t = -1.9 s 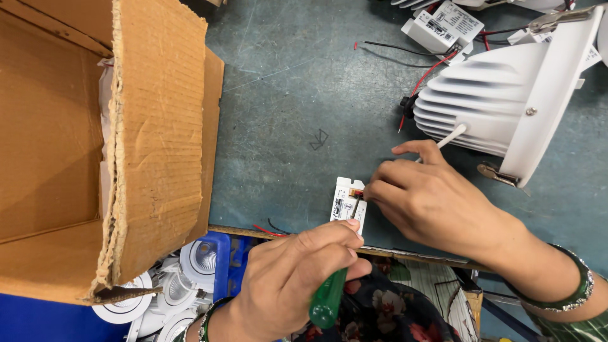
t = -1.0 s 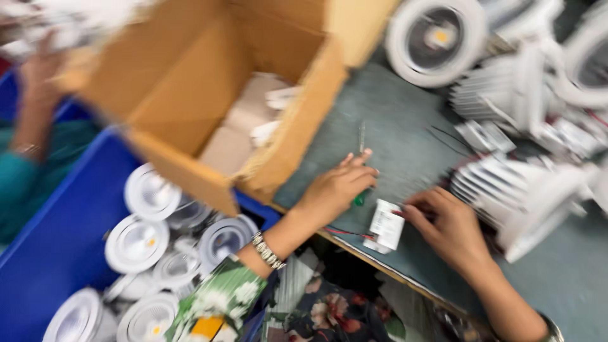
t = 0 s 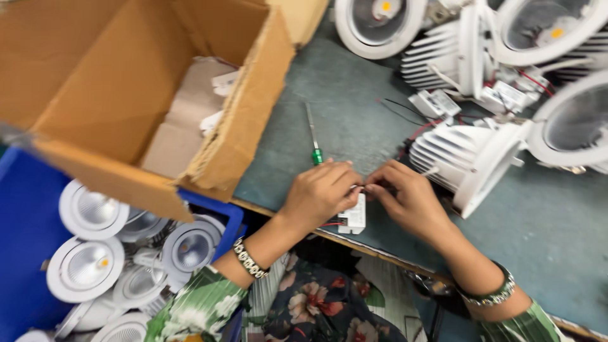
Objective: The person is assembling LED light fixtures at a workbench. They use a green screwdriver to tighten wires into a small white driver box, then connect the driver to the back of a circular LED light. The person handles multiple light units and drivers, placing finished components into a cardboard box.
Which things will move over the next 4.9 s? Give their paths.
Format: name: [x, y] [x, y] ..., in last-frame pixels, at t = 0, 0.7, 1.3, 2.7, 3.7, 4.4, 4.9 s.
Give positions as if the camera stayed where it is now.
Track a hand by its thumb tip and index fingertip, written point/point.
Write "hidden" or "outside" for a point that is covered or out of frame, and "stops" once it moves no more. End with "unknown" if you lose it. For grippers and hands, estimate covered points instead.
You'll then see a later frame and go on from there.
small white LED driver box: [352, 210] [357, 209] [356, 217] [360, 217] [360, 218] [361, 216] [359, 221]
right hand: [371, 189]/[370, 182] [372, 189]/[372, 185] [369, 196]/[369, 191] [371, 193]/[367, 189] [367, 195]/[370, 194] [369, 195]/[369, 189] [367, 201]/[372, 196]

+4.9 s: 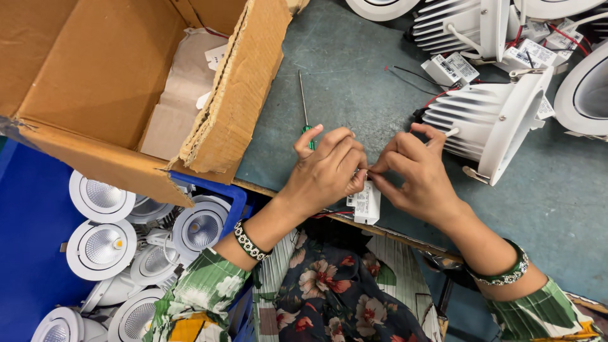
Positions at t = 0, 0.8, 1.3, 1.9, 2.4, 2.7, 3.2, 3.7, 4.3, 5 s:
small white LED driver box: [365, 199] [369, 198] [367, 201] [366, 200] [366, 197] [361, 184] [358, 180] [360, 181] [364, 187] [366, 184]
white finned LED downlight with cable: [485, 122] [490, 127] [493, 126] [494, 130] [492, 127] [494, 128] [492, 124] [491, 125] [487, 123] [495, 123]
left hand: [365, 166]/[359, 164] [365, 176]/[361, 165] [365, 169]/[357, 169] [360, 175]/[356, 169] [377, 228]/[363, 154] [367, 211]/[363, 159] [361, 204]/[360, 154] [364, 204]/[359, 155] [370, 209]/[363, 160] [367, 209]/[366, 160]
right hand: [373, 179]/[379, 173] [373, 176]/[377, 170] [376, 179]/[376, 173] [375, 182]/[384, 178] [374, 176]/[381, 170] [385, 178]/[382, 173] [390, 182]/[388, 168] [382, 179]/[385, 169] [388, 181]/[395, 173] [388, 183]/[396, 172]

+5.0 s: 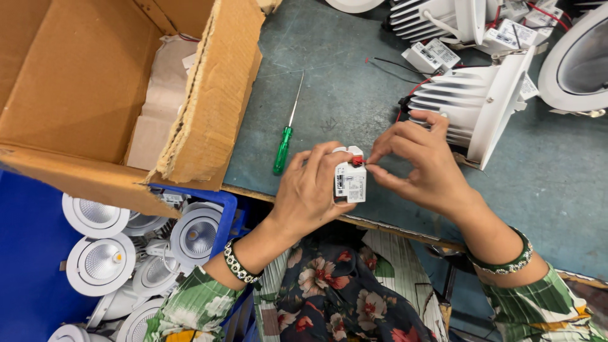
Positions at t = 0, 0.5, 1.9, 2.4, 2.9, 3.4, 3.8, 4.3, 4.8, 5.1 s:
green-handled screwdriver: [289, 127] [289, 127] [290, 135] [323, 159] [321, 156] [334, 149] [334, 150] [336, 152] [338, 151] [345, 157]
left hand: [353, 202]/[347, 153] [347, 203]/[342, 157] [281, 150]/[296, 140] [317, 172]/[302, 146] [319, 171]/[302, 147] [345, 169]/[336, 140] [348, 176]/[333, 144] [350, 178]/[332, 145] [353, 179]/[336, 144] [349, 180]/[344, 149]
right hand: [372, 174]/[378, 162] [364, 174]/[365, 151] [366, 173]/[368, 156] [367, 174]/[368, 162] stops

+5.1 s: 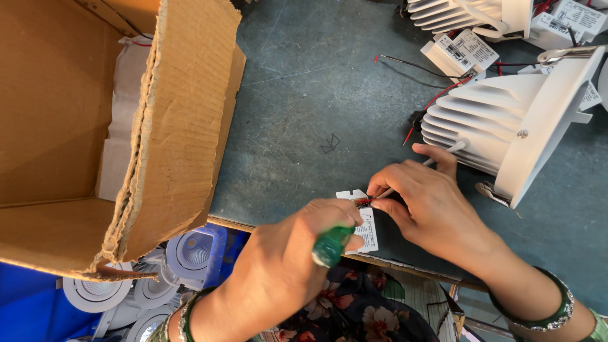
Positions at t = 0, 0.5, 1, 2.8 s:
green-handled screwdriver: [339, 237] [342, 243] [330, 227] [345, 65]
left hand: [349, 241]/[340, 214] [355, 258]/[347, 224] [356, 242]/[334, 216] [296, 153]/[309, 149]
right hand: [377, 204]/[374, 191] [379, 203]/[371, 180] [377, 201]/[370, 182] outside

